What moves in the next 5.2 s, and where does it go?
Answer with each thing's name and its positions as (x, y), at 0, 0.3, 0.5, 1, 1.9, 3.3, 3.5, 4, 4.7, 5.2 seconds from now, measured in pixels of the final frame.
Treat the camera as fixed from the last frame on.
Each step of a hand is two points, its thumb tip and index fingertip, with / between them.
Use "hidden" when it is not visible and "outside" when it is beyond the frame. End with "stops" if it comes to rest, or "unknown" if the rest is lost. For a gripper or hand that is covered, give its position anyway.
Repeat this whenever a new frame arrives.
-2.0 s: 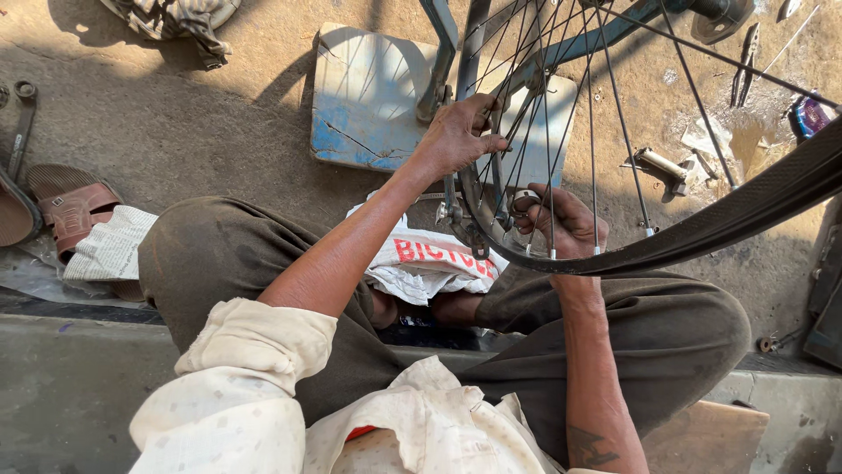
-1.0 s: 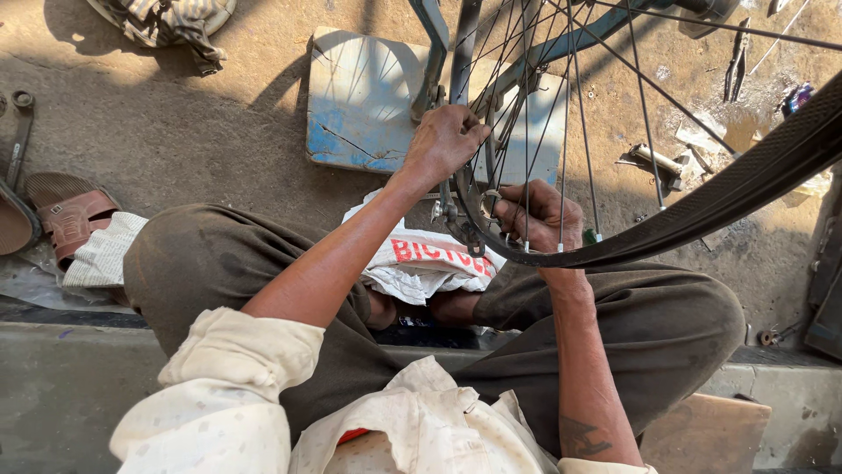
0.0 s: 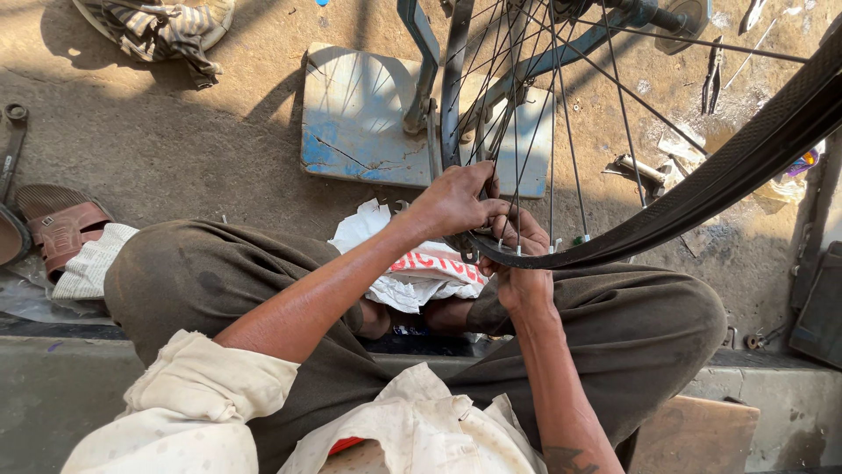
small round metal spoke wrench: (485, 220) (485, 224) (487, 215) (495, 213) (503, 194) (490, 222) (489, 222) (486, 221) (492, 205) (476, 202)
left hand: (503, 210)/(488, 195) (504, 210)/(496, 200) (486, 226)/(501, 211) (501, 226)/(480, 204) (519, 174)/(472, 94) (491, 211)/(480, 200) (498, 203)/(474, 194) (484, 221)/(499, 212) (483, 200)/(469, 181) (490, 159)/(479, 133)
right hand: (502, 219)/(495, 213) (506, 212)/(493, 214) (505, 216)/(492, 205) (497, 232)/(495, 204) (516, 192)/(517, 179) (504, 217)/(506, 201) (498, 221)/(493, 206) (505, 218)/(490, 201) (495, 209)/(498, 189) (473, 207)/(478, 192)

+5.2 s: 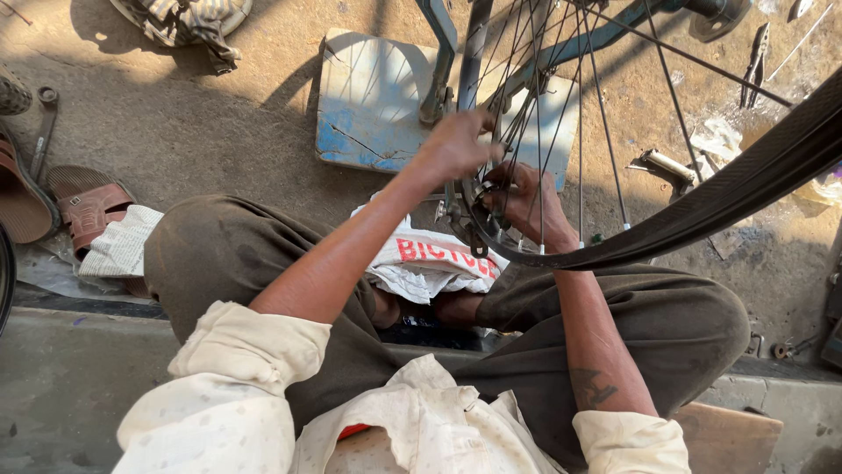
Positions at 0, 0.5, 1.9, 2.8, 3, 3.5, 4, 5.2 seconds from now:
black spoked bicycle wheel: (616, 105) (612, 124) (615, 118) (606, 130) (604, 133) (606, 129) (608, 128) (744, 119)
small round metal spoke wrench: (488, 194) (518, 189) (493, 192) (573, 209) (574, 209) (561, 204) (561, 203) (718, 153)
left hand: (505, 150)/(494, 123) (515, 161)/(491, 116) (511, 168)/(497, 129) (509, 160)/(487, 102) (510, 177)/(491, 127) (514, 178)/(489, 135) (487, 111)/(464, 94) (698, 227)/(677, 126)
right hand: (485, 199)/(490, 184) (516, 195)/(520, 176) (480, 195)/(494, 184) (577, 212)/(587, 205) (580, 212)/(588, 205) (568, 204)/(576, 198) (567, 203)/(575, 197) (724, 154)/(736, 151)

